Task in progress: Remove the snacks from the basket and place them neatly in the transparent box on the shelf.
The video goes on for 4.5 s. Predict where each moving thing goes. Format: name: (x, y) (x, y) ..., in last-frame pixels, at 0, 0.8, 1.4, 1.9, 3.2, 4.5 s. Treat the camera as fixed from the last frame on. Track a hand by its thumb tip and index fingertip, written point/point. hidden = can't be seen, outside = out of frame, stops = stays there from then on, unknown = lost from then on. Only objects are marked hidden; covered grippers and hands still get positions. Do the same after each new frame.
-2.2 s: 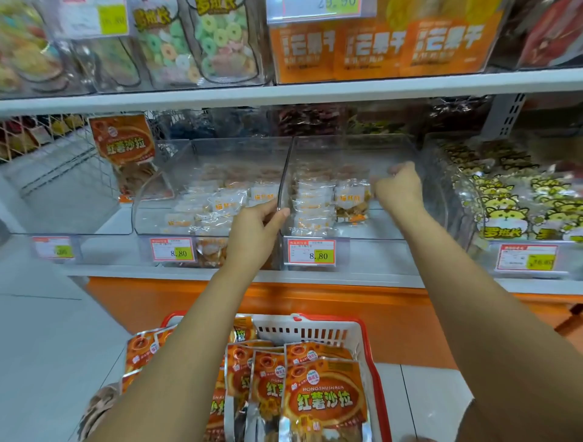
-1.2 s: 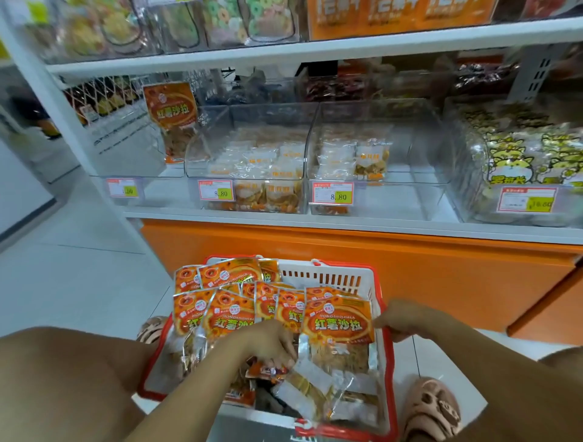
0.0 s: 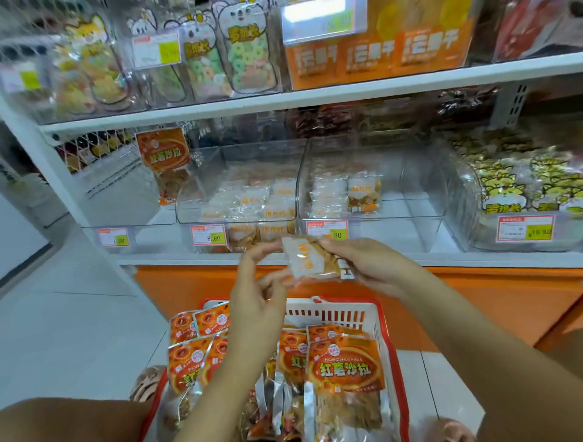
small clear snack packet: (314, 260) (349, 197) (366, 192) (367, 194) (364, 196) hidden
small clear snack packet: outside outside outside outside outside (385, 173)
left hand: (281, 276)/(284, 248) (320, 150)/(318, 169) (304, 185)/(311, 189) (306, 194)/(298, 177) (189, 376)/(190, 385) (308, 182)/(300, 175)
right hand: (318, 243)/(310, 254) (358, 205)/(355, 199) (369, 194)/(383, 193) (379, 196)/(395, 194) (283, 354)/(301, 355) (387, 183)/(395, 180)

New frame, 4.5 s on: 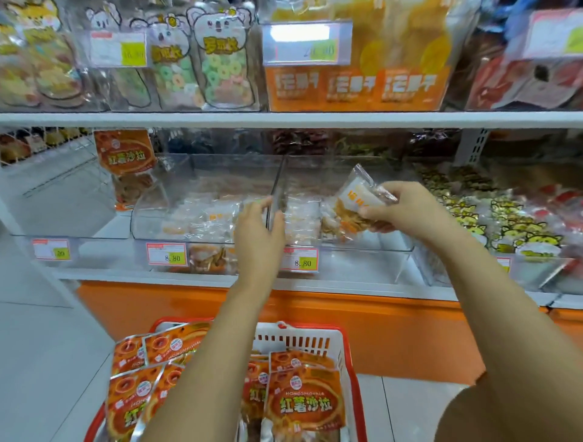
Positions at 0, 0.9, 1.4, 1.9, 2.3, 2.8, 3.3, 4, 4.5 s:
small clear snack packet: (358, 204) (337, 223) (339, 221) (339, 221) (339, 221) (339, 221) (339, 221) hidden hidden
small clear snack packet: hidden hidden outside outside (299, 362) (279, 326) (293, 267) (348, 225) (338, 229)
left hand: (280, 207)/(272, 198) (275, 220)/(271, 204) (303, 344)/(291, 354) outside (273, 346)/(275, 354) (262, 288)/(267, 315) (285, 224)/(271, 250) (277, 220)/(273, 217) (276, 223)/(272, 222)
right hand: (360, 215)/(368, 212) (343, 224)/(367, 207) (332, 327)/(349, 333) (349, 435)/(365, 430) (299, 401)/(289, 347) (281, 328)/(275, 333) (301, 285)/(293, 273) (354, 244)/(366, 238) (338, 252)/(352, 242)

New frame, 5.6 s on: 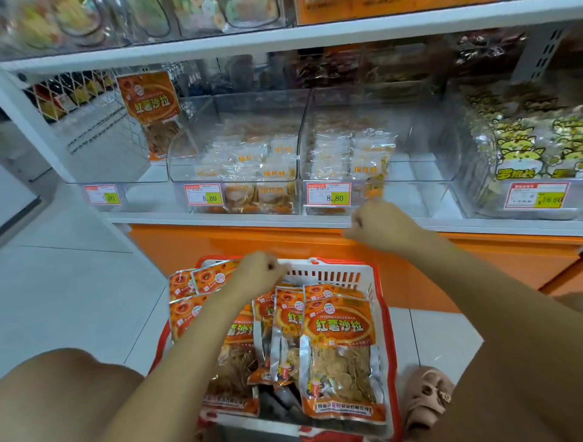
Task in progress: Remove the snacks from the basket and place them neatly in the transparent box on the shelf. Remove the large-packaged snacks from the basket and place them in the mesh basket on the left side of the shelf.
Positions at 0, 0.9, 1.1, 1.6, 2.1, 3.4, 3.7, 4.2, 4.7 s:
large orange snack bag: (340, 355) (295, 281) (247, 233) (122, 157) (149, 131) (148, 116) (150, 187) stops
large orange snack bag: (184, 317) (184, 317) (184, 317) (184, 317) (184, 317) (184, 317) (184, 317) (190, 329) (127, 273)
left hand: (288, 263)/(280, 283) (285, 311)/(281, 311) (222, 249)/(226, 244) (104, 168)/(115, 164) (128, 147)/(135, 142) (127, 140)/(116, 160) (171, 272)/(149, 278) (186, 316)/(175, 310) (98, 253)/(123, 242)
right hand: (343, 228)/(364, 232) (300, 246)/(305, 241) (288, 164)/(282, 174) (191, 145)/(190, 151) (165, 137)/(178, 148) (164, 154)/(176, 165) (207, 259)/(213, 257) (245, 330)/(249, 329) (159, 286)/(170, 259)

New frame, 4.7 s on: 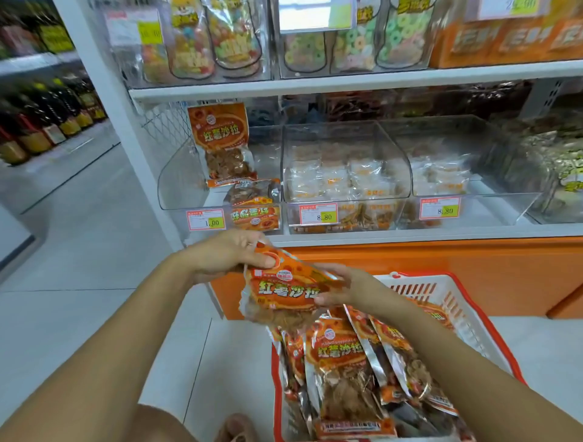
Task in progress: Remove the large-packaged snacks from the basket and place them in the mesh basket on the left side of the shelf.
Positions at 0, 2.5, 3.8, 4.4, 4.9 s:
large orange snack bag: (253, 206) (262, 140) (258, 126) stops
large orange snack bag: (284, 290) (221, 149) (211, 140) stops
large orange snack bag: (273, 309) (273, 309) (273, 309) (276, 318) (277, 286)
left hand: (283, 267)/(277, 259) (210, 166)/(207, 159) (261, 207)/(242, 225) (280, 301)/(273, 304) (258, 280)/(264, 285)
right hand: (313, 301)/(309, 274) (249, 155)/(250, 156) (278, 211)/(299, 213) (335, 324)/(338, 323) (314, 313)/(312, 291)

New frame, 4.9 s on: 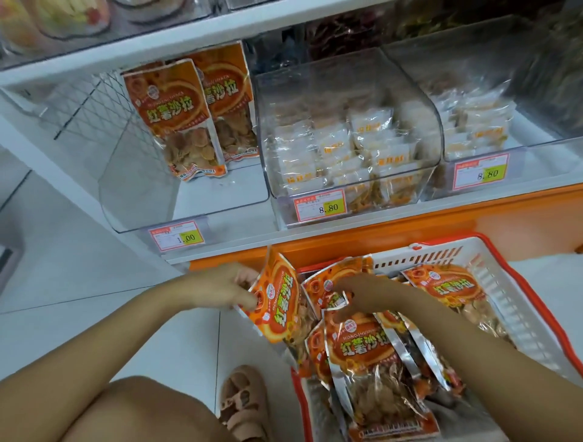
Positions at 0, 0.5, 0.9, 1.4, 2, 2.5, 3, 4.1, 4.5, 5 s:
large orange snack bag: (282, 308) (217, 287) (189, 170) (211, 117) (220, 117) (207, 126) stops
large orange snack bag: (460, 299) (460, 299) (460, 299) hidden hidden hidden (463, 324) (386, 319) (306, 265) (162, 146)
left hand: (258, 309)/(267, 306) (196, 204)/(205, 196) (186, 203)/(195, 200) (205, 152)/(208, 143) (216, 150)/(196, 165) (213, 146)/(210, 168) (301, 325)/(294, 321) (407, 303)/(403, 302) (303, 257)/(316, 235) (129, 162)/(141, 195)
right hand: (331, 318)/(324, 285) (261, 298)/(260, 291) (213, 148)/(237, 158) (251, 142)/(254, 140) (253, 143)/(251, 137) (272, 159)/(279, 161) (412, 334)/(435, 312) (373, 335)/(387, 288) (350, 298)/(340, 263) (184, 152)/(211, 151)

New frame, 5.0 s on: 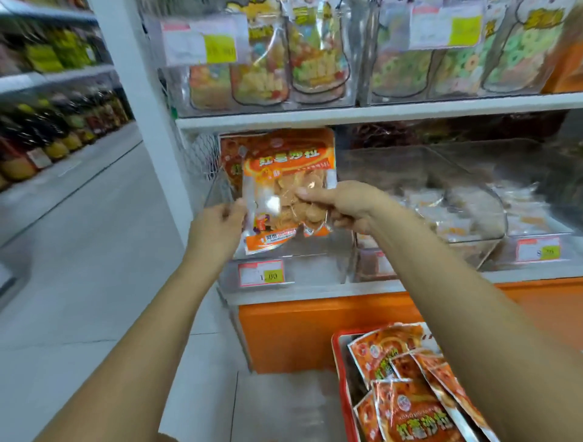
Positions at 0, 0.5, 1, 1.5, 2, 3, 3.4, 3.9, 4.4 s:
large orange snack bag: (288, 189) (245, 185) (255, 189) (253, 185) (264, 190) stops
large orange snack bag: (453, 387) (453, 387) (453, 387) (453, 387) (453, 387) (490, 415) (463, 288) (319, 202) (289, 189)
left hand: (245, 199)/(242, 229) (250, 232)/(256, 228) (257, 220)/(254, 215) (253, 233)/(251, 225) (284, 235)/(289, 238) (349, 270)/(331, 292) (400, 329)/(397, 327) (313, 212)/(312, 214) (286, 208)/(272, 208)
right hand: (295, 197)/(317, 199) (255, 215)/(262, 211) (268, 220)/(280, 217) (276, 208)/(280, 198) (308, 212)/(312, 222) (488, 412)/(485, 389) (482, 292)/(473, 279) (363, 172)/(368, 205) (342, 205)/(338, 214)

